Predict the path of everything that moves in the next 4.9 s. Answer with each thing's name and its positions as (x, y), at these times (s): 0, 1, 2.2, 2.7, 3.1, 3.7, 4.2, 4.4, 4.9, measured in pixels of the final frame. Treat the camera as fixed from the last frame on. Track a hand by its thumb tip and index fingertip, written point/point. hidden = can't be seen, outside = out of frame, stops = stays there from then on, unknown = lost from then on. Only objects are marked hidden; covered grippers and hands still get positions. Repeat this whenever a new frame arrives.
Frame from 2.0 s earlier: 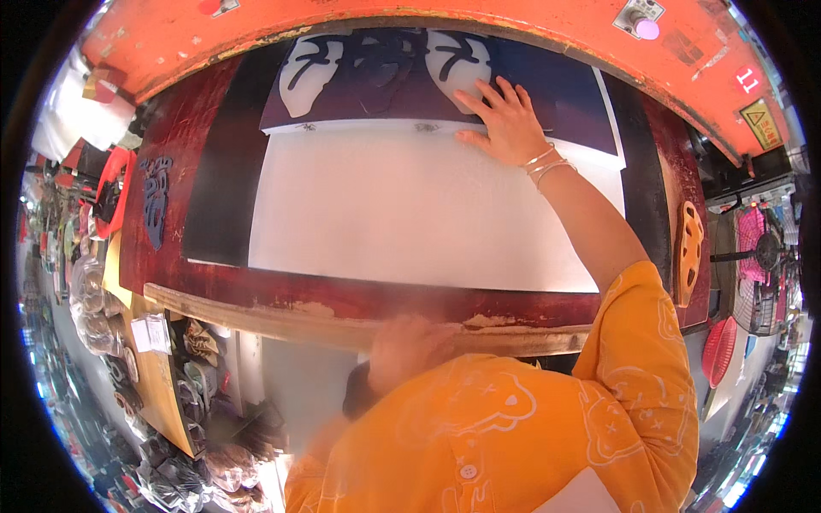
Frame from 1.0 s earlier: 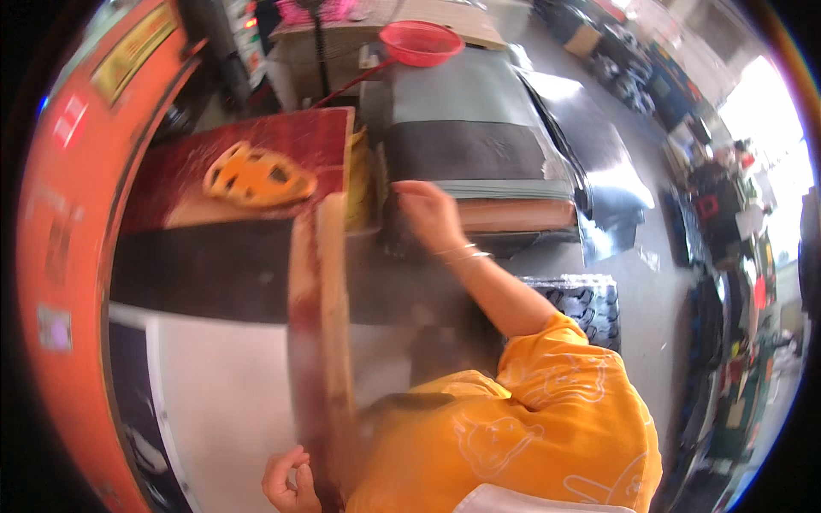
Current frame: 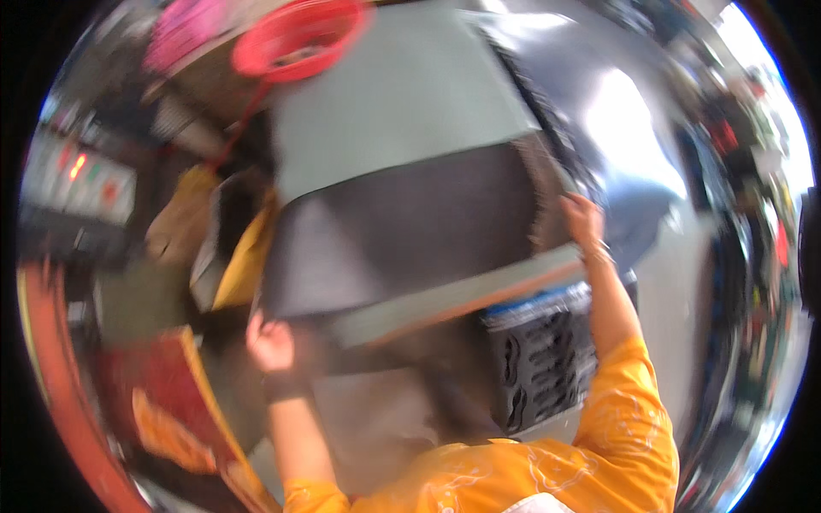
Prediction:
black sheet with frayed gray ends: (410, 231) outside outside outside outside outside outside stops
left hand: (260, 315)/(262, 308) outside outside outside outside outside stops
right hand: (564, 200)/(567, 194) (210, 475)/(203, 461) (201, 453)/(189, 441) (172, 485)/(164, 463) (171, 483)/(167, 464) (179, 447)/(174, 427) (174, 442)/(164, 421) (169, 445)/(158, 423) (166, 447)/(163, 437)

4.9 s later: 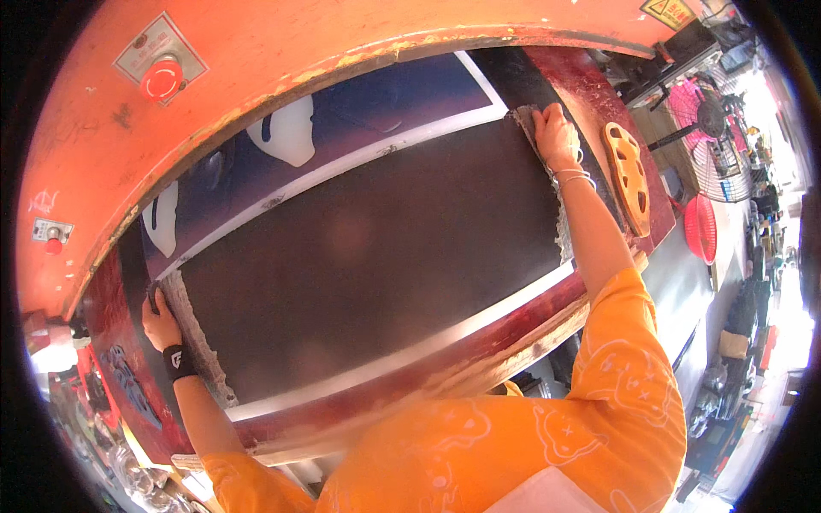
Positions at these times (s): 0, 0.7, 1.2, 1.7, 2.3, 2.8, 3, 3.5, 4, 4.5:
navy blue sheet with cutouts: (308, 126) (308, 129) (333, 185) (329, 185) (330, 182) (331, 184) (332, 181) (328, 177) (331, 177) (333, 165)
white backing sheet: (321, 174) (325, 186) (407, 333) (390, 327) (393, 336) (394, 340) (393, 336) (384, 342) (395, 334) (395, 334)
left hand: (158, 290)/(150, 293) (155, 265)/(152, 264) (210, 391)/(200, 383) (210, 389)/(200, 380) (216, 395)/(205, 387) (217, 392)/(205, 386) (220, 393)/(207, 384) (225, 386)/(199, 377) (241, 396)/(196, 381) (242, 393)/(195, 380)
right hand: (534, 114)/(545, 118) (492, 106)/(510, 98) (555, 234)/(572, 218) (552, 225)/(569, 212) (559, 228)/(574, 216) (564, 229)/(578, 216) (565, 219)/(578, 207) (564, 236)/(579, 212) (549, 267)/(574, 218) (546, 267)/(574, 220)

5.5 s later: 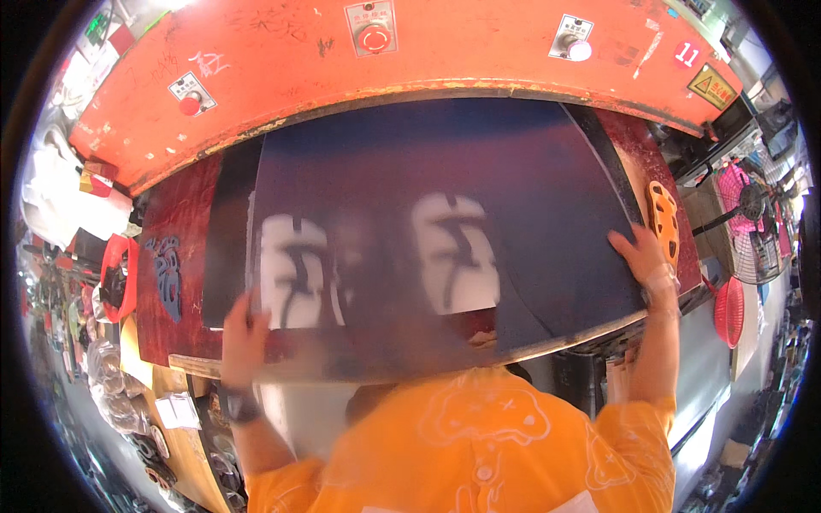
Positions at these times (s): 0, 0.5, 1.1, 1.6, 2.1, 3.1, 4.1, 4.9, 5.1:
navy blue sheet with cutouts: (430, 199) (429, 215) (442, 220) stops
orange cutting die: (665, 222) (665, 222) (664, 220) (666, 218) (433, 232) (302, 211) (301, 136) stops
dark red sliding press table: (468, 331) (468, 331) (468, 331) (468, 331) (468, 331) (468, 331) (383, 219) (366, 175) (367, 183)
left hand: (266, 303)/(251, 279) (269, 301)/(258, 281) (474, 428)/(479, 411) (342, 397)/(338, 382) (312, 309)/(310, 294) (317, 302)/(308, 293) (295, 234)/(289, 211) (285, 192)/(282, 170) (285, 192)/(281, 168)
right hand: (610, 235)/(614, 234) (610, 261)/(626, 247) (631, 250)/(659, 223) (662, 219)/(663, 201) (452, 255)/(450, 198) (317, 258)/(316, 213) (575, 91)/(558, 103) (476, 181)/(483, 157) (473, 185)/(481, 159)

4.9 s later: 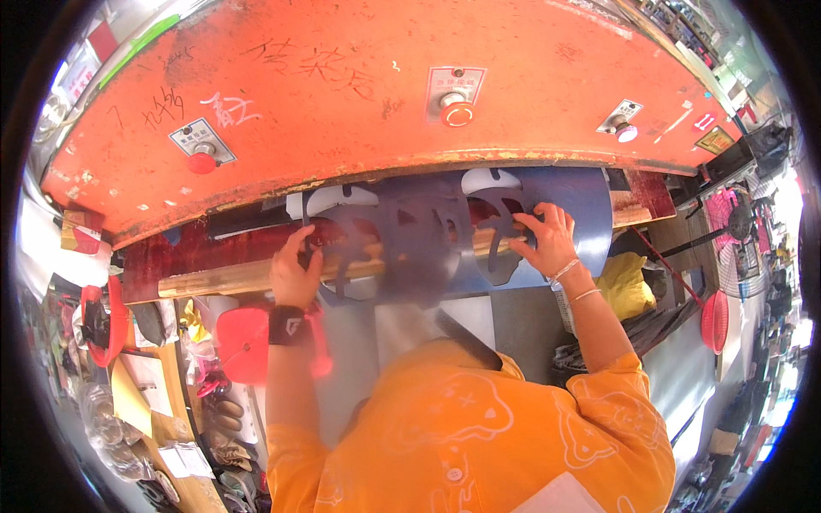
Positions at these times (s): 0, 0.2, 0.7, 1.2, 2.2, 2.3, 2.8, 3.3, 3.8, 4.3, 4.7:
orange cutting die: (362, 216) (362, 216) (362, 216) (364, 308) (436, 279) (438, 208) (438, 208) (438, 208) (438, 208) (438, 208) (491, 280)
dark red sliding press table: (398, 231) (400, 239) (407, 319) (424, 404) (424, 404) (426, 386) (435, 287) (429, 233) (435, 240) (432, 412) (432, 412)
left hand: (313, 253)/(309, 229) (312, 252)/(306, 225) (307, 302)/(300, 278) (326, 316)/(324, 289) (332, 328)/(331, 310) (360, 359)/(357, 353) (390, 304)/(381, 300) (377, 232)/(368, 239) (376, 241)/(368, 246) (384, 295)/(372, 281) (373, 323)/(353, 293)
right hand: (515, 245)/(521, 221) (510, 247)/(519, 221) (485, 267)/(491, 222) (386, 346)/(389, 273) (463, 304)/(470, 253) (496, 273)/(508, 233) (632, 107)/(656, 110) (517, 228)/(520, 201) (500, 256)/(503, 217) (443, 272)/(454, 210) (502, 316)/(498, 249)

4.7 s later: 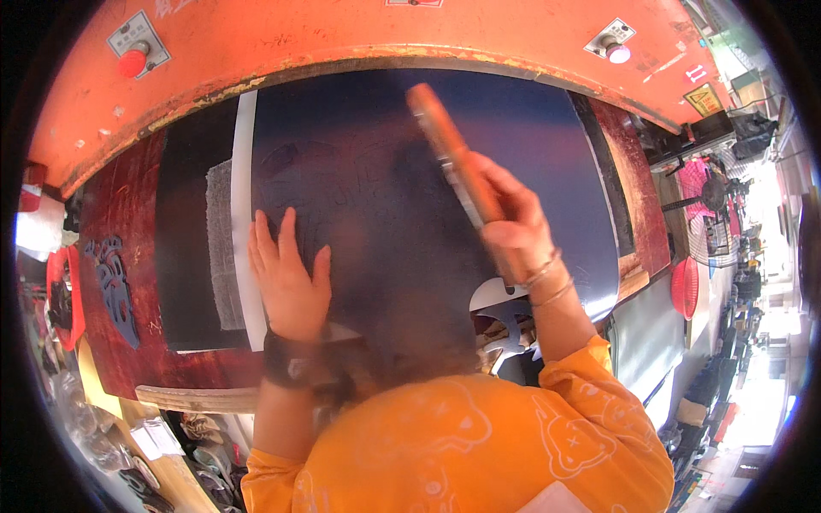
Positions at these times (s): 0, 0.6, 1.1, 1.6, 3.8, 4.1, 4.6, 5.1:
orange cutting die: (464, 180) (510, 198) stops
navy blue cut-out shoe piece: (301, 205) (301, 205) (304, 225) (327, 215) (299, 219) (298, 207) (297, 211) (296, 217)
left hand: (318, 251)/(293, 212) (324, 282)/(300, 228) (351, 306)/(353, 277) (342, 190)/(326, 192) (268, 160)/(258, 159) (276, 148)/(285, 159) (368, 358)/(377, 340) (241, 239)/(288, 228)
right hand: (478, 233)/(470, 159) (435, 261)/(422, 215) (405, 267)/(382, 246) (402, 269)/(383, 247) (357, 189)/(356, 182) (358, 188)/(356, 181) (360, 175)/(357, 151) (290, 263)/(299, 202)

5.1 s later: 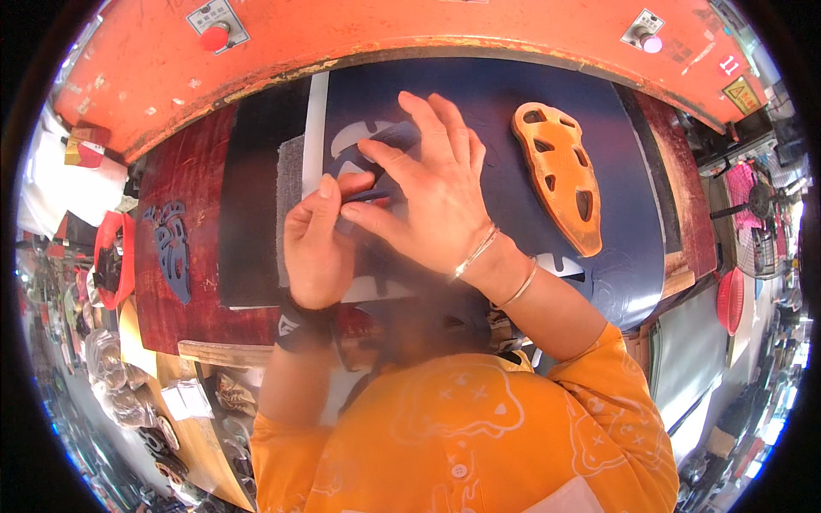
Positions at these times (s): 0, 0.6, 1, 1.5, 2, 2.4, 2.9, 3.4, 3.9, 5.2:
navy blue cut-out shoe piece: (366, 173) (342, 175) (313, 168) (327, 175) (366, 185) (368, 186) (375, 181) (390, 182) (375, 175) (126, 260)
left hand: (318, 179)/(360, 176) (296, 174)/(327, 199) (274, 167)/(305, 149) (303, 172)/(313, 158) (309, 164)/(297, 146) (403, 140)/(380, 135) (402, 118)/(409, 137) (400, 137)/(382, 139) (418, 203)/(416, 192) (175, 261)/(167, 225)
right hand: (359, 206)/(372, 153) (384, 164)/(381, 138) (448, 118)/(443, 100) (435, 176)/(428, 168) (434, 167)/(424, 160) (434, 154)/(427, 146) (380, 156)/(420, 132) (433, 237)/(441, 235) (447, 145)/(436, 158) (155, 264)/(113, 259)

